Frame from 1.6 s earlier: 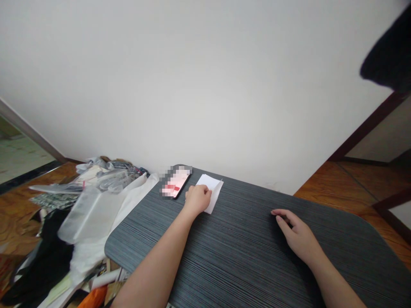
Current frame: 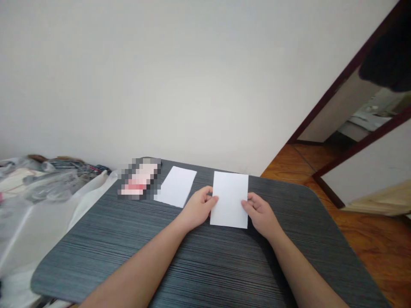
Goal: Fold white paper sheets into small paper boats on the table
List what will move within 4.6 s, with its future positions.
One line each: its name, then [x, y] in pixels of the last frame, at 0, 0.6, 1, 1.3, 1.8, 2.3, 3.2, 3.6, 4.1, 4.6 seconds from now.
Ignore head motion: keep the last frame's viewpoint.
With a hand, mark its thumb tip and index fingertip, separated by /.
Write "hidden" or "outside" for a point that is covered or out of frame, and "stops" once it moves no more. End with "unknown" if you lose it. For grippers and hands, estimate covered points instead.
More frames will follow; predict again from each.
white paper sheet: [229, 199] [230, 201] [231, 211] [228, 211] [230, 209] [233, 205] [233, 205] [236, 225] [238, 231] [238, 233]
left hand: [220, 198]/[221, 197] [219, 198]/[222, 192] [215, 199]/[222, 198] [220, 200]/[223, 196] [222, 201]/[223, 190] [221, 200]/[224, 204] [221, 199]/[221, 208] [226, 212]/[223, 222] [228, 216]/[224, 225] [227, 216]/[224, 224]
right hand: [243, 202]/[241, 203] [243, 204]/[238, 197] [246, 206]/[238, 203] [247, 207]/[237, 204] [241, 207]/[238, 197] [245, 202]/[243, 196] [244, 203]/[241, 197] [236, 212]/[229, 206] [235, 211]/[231, 214] [235, 208]/[232, 216]

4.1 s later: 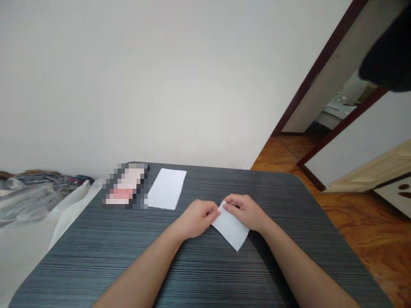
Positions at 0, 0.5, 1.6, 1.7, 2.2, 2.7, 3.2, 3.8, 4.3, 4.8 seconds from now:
white paper sheet: [231, 225] [231, 227] [227, 203] [226, 203] [221, 200] [215, 195] [214, 195] [217, 202] [221, 206] [221, 206]
left hand: [220, 212]/[217, 221] [219, 212]/[217, 220] [218, 201]/[217, 207] [218, 202]/[217, 211] [211, 195]/[210, 207] [206, 192]/[206, 203] [206, 192]/[207, 200] [210, 196]/[213, 198] [208, 201]/[218, 203] [211, 200]/[220, 197]
right hand: [226, 206]/[223, 210] [226, 203]/[224, 212] [235, 193]/[231, 201] [234, 193]/[231, 200] [231, 198]/[230, 209] [227, 204]/[225, 211] [226, 207]/[225, 214] [227, 203]/[222, 194] [232, 200]/[226, 199] [229, 201]/[225, 196]

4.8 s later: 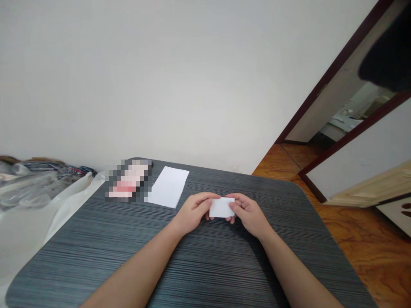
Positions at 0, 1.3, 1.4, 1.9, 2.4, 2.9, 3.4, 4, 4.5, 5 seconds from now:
white paper sheet: [222, 208] [219, 212] [220, 213] [220, 216] [220, 219] [220, 214] [221, 213] [221, 208] [219, 206] [221, 209]
left hand: [213, 201]/[221, 199] [219, 205]/[221, 208] [218, 204]/[221, 209] [219, 206]/[223, 214] [221, 209]/[223, 213] [218, 204]/[218, 211] [214, 200]/[213, 211] [214, 199]/[214, 208] [213, 196]/[214, 203] [216, 200]/[215, 209]
right hand: [230, 204]/[226, 198] [226, 209]/[229, 216] [226, 209]/[229, 216] [227, 208]/[227, 217] [227, 207]/[228, 218] [230, 205]/[231, 216] [232, 204]/[233, 214] [232, 202]/[231, 210] [234, 203]/[227, 198] [231, 208]/[227, 199]

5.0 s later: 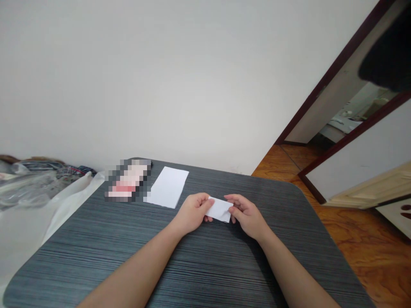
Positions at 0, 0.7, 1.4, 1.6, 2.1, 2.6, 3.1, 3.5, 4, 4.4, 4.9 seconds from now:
left hand: [214, 200]/[213, 209] [213, 198]/[213, 206] [215, 201]/[215, 210] [215, 202]/[216, 211] [220, 211]/[221, 210] [216, 205]/[218, 209] stops
right hand: [229, 208]/[226, 199] [231, 210]/[226, 207] [230, 207]/[227, 212] [229, 208]/[228, 211] [227, 209]/[227, 211] [233, 206]/[226, 209] [231, 205]/[231, 217] [230, 208]/[224, 207] [230, 207]/[226, 209] [229, 206]/[227, 210] [228, 206]/[228, 213]

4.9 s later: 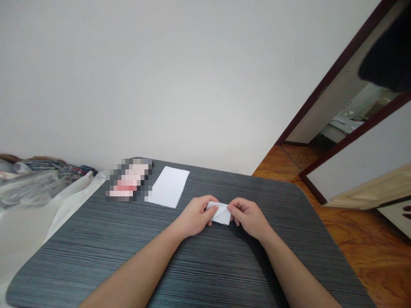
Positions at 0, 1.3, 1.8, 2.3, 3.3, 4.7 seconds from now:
left hand: [218, 207]/[220, 210] [221, 211]/[221, 207] [222, 212]/[221, 203] [219, 211]/[220, 204] [218, 212]/[219, 203] [218, 207]/[217, 193]
right hand: [230, 207]/[230, 214] [228, 208]/[229, 215] [226, 209]/[227, 217] [228, 207]/[230, 215] [226, 207]/[228, 214] [232, 208]/[223, 201]

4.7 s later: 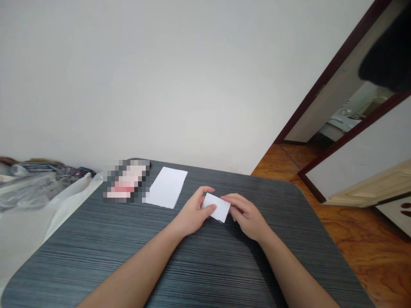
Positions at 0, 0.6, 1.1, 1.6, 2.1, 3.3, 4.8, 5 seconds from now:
left hand: [217, 206]/[216, 193] [219, 207]/[222, 212] [217, 206]/[221, 214] [215, 201]/[220, 209] [218, 204]/[220, 210] [217, 206]/[219, 209] [218, 209]/[221, 214] [219, 210]/[222, 213]
right hand: [231, 207]/[221, 200] [229, 206]/[230, 214] [230, 208]/[222, 200] [228, 212]/[218, 211] [234, 202]/[228, 209] [230, 206]/[229, 215] stops

